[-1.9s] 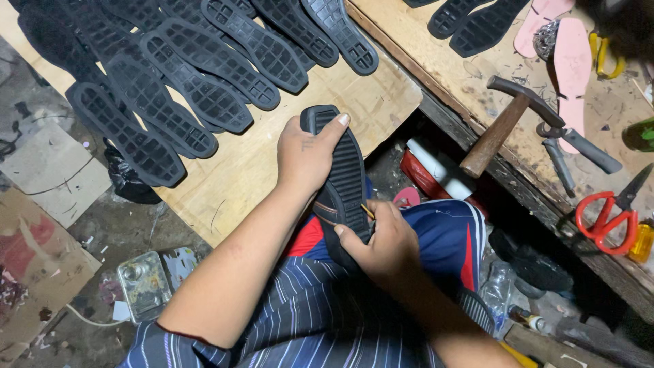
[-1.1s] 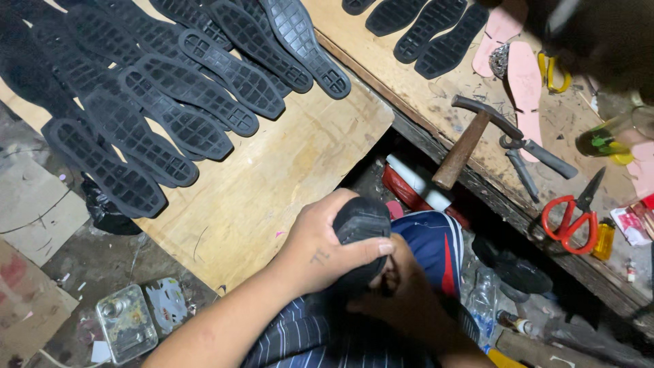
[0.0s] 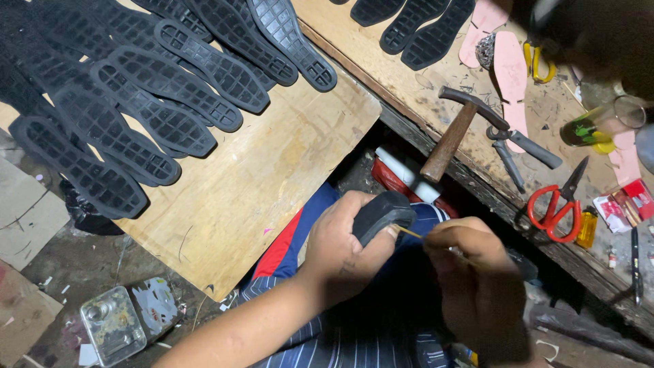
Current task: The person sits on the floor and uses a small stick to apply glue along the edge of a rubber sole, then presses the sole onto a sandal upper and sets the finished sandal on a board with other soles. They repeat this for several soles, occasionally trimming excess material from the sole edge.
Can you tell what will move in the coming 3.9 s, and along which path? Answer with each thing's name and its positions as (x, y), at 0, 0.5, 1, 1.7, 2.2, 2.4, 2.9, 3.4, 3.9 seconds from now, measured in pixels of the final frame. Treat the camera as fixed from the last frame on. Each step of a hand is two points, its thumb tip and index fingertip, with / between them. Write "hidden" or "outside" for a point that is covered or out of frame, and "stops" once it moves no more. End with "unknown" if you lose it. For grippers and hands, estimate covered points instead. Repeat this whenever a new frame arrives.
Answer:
thin yellow stick: (424, 238) (400, 234) (409, 224) hidden hidden hidden hidden hidden hidden
black ribbed rubber sole: (386, 231) (389, 233) (388, 232) (389, 237) (376, 239) (368, 240) (375, 228) (376, 234) (374, 254)
black shoe upper with pink insole: (377, 216) (380, 218) (378, 218) (379, 218) (367, 221) (365, 259) (370, 243) (368, 216) (368, 235)
left hand: (395, 225)/(383, 207) (394, 230)/(383, 206) (394, 231)/(383, 207) (392, 237)/(383, 207) (354, 295)/(349, 223) (336, 276)/(334, 226) (341, 250)/(361, 218) (352, 264)/(355, 229) (382, 264)/(363, 215)
right hand: (440, 247)/(438, 238) (414, 245)/(416, 235) (420, 238)/(427, 230) (433, 223)/(423, 202) (431, 200)/(426, 202) (433, 204)/(426, 221) (438, 222)/(429, 236) (436, 226)/(427, 233) (434, 246)/(430, 236)

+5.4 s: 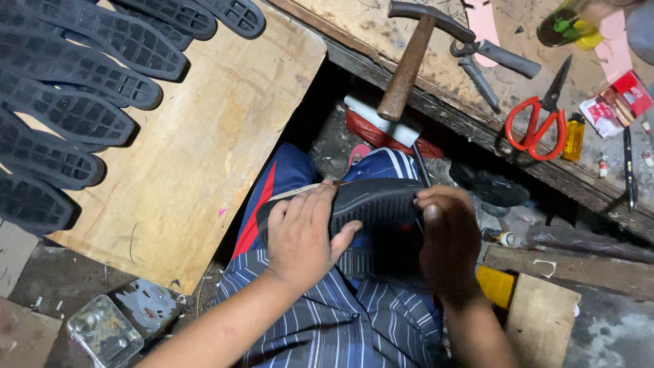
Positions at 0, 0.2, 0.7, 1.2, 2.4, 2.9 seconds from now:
thin yellow stick: hidden (428, 208) (430, 207) (381, 218) hidden hidden
black ribbed rubber sole: (349, 217) (350, 217) (341, 221) (339, 222) (342, 225) (365, 256)
left hand: (358, 226)/(332, 183) (355, 228)/(335, 189) (387, 221)/(362, 182) (376, 221)/(363, 185) (387, 224)/(361, 187) (344, 231)/(351, 185)
right hand: (433, 201)/(424, 200) (406, 214)/(423, 185) (398, 217)/(413, 187) (396, 229)/(392, 220) (448, 214)/(441, 204) (436, 246)/(436, 243)

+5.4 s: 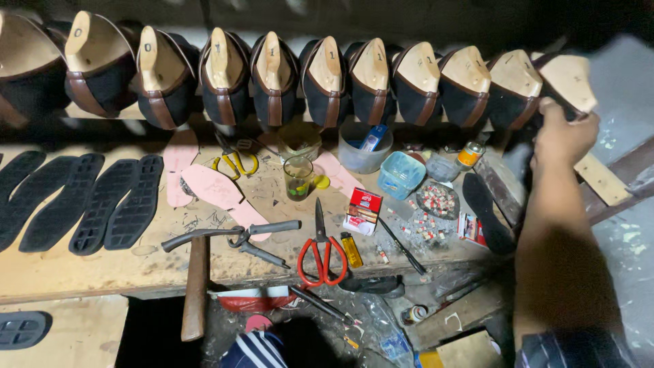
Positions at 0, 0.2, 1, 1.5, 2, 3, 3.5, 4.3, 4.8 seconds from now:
thin yellow stick: hidden hidden (347, 363) (357, 297) (313, 351) outside outside outside outside
black ribbed rubber sole: hidden hidden outside outside (253, 233) (241, 248) stops
black shoe upper with pink insole: (560, 97) (567, 108) outside outside outside outside outside outside outside
right hand: (563, 79)/(571, 90) (599, 161)/(553, 143) outside/(333, 347) (330, 315)/(328, 301) (322, 207)/(329, 202) outside outside outside outside

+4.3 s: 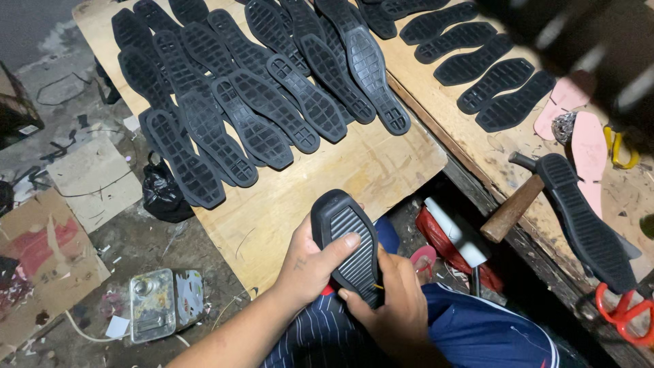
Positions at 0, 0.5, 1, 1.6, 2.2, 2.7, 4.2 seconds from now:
thin yellow stick: (377, 286) (383, 293) (390, 299) hidden hidden (418, 326) (432, 318)
black shoe upper with pink insole: (331, 243) (334, 235) (327, 231) (341, 224) (368, 214) (367, 225) (376, 243)
black ribbed rubber sole: (353, 251) (348, 227) (340, 222) (352, 217) (364, 205) (358, 217) (361, 236)
left hand: (354, 237)/(354, 211) (325, 171)/(330, 173) (332, 194)/(326, 182) (366, 228)/(346, 188) (386, 235)/(377, 206) (371, 234)/(380, 219) (385, 295)/(387, 252)
right hand: (344, 298)/(378, 243) (363, 303)/(387, 260) (359, 302)/(381, 265) (389, 295)/(377, 265) (405, 306)/(412, 257) (372, 309)/(415, 266) (429, 329)/(434, 309)

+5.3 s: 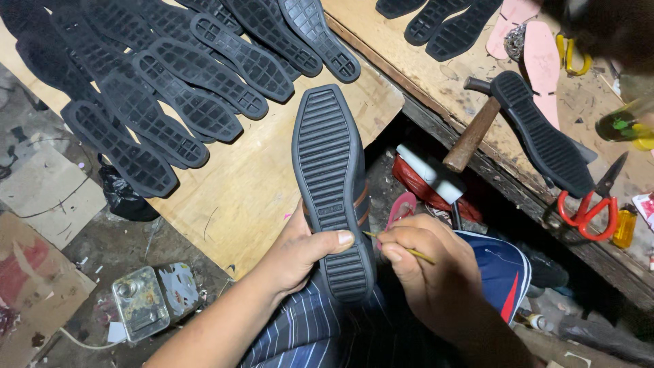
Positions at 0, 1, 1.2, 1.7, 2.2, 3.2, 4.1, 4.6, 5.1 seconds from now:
thin yellow stick: (403, 248) (402, 231) (402, 234) (396, 240) (385, 245) (402, 246) (348, 238) (354, 227) (394, 209)
black shoe upper with pink insole: (341, 194) (334, 180) (331, 180) (320, 172) (310, 164) (318, 183) (332, 194) (332, 195) (330, 209)
black ribbed rubber sole: (332, 192) (332, 167) (330, 166) (328, 160) (320, 152) (331, 172) (351, 186) (352, 187) (348, 205)
left hand: (347, 238)/(354, 189) (345, 181)/(347, 172) (344, 180)/(346, 168) (344, 178)/(338, 162) (346, 173)/(316, 156) (357, 195)/(324, 178) (360, 227)/(318, 177) (356, 228)/(325, 177) (354, 252)/(330, 185)
right hand: (387, 248)/(389, 237) (388, 233)/(387, 233) (392, 235)/(389, 235) (385, 242)/(384, 238) (370, 249)/(372, 237) (390, 244)/(385, 229) (355, 252)/(349, 238) (350, 236)/(346, 218) (377, 218)/(379, 193)

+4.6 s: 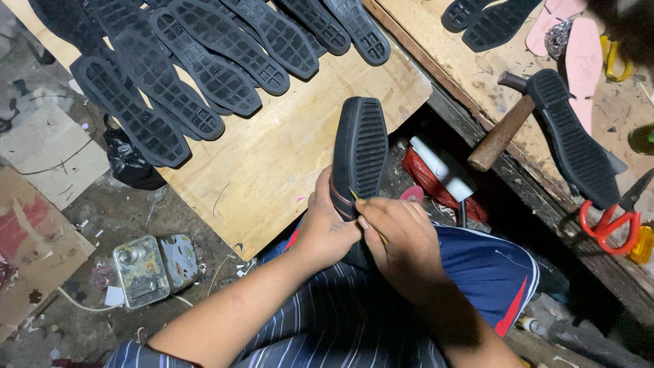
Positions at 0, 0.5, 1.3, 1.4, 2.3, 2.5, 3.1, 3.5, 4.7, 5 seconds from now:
thin yellow stick: (369, 217) (409, 203) hidden hidden (432, 243) (421, 236) (413, 218) (385, 219) (328, 245) (363, 223)
black shoe upper with pink insole: (346, 182) (343, 196) (349, 214) (350, 215) (368, 212) (368, 212) (359, 219) (342, 217) (309, 205) (309, 206)
black ribbed rubber sole: (368, 176) (363, 194) (350, 229) (351, 230) (370, 234) (369, 234) (361, 240) (343, 235) (289, 210) (291, 207)
left hand: (368, 218)/(341, 163) (364, 242)/(345, 171) (371, 212)/(361, 174) (370, 212)/(360, 175) (389, 229)/(382, 196) (389, 231)/(382, 195) (380, 230)/(369, 195) (357, 219)/(345, 186) (270, 164)/(270, 158) (265, 146)/(270, 146)
right hand: (364, 226)/(361, 207) (391, 210)/(396, 184) (347, 257)/(390, 205) (348, 258)/(388, 207) (430, 244)/(426, 230) (419, 239)/(419, 225) (427, 240)/(430, 224) (388, 254)/(394, 239) (330, 278)/(331, 263) (376, 248)/(376, 235)

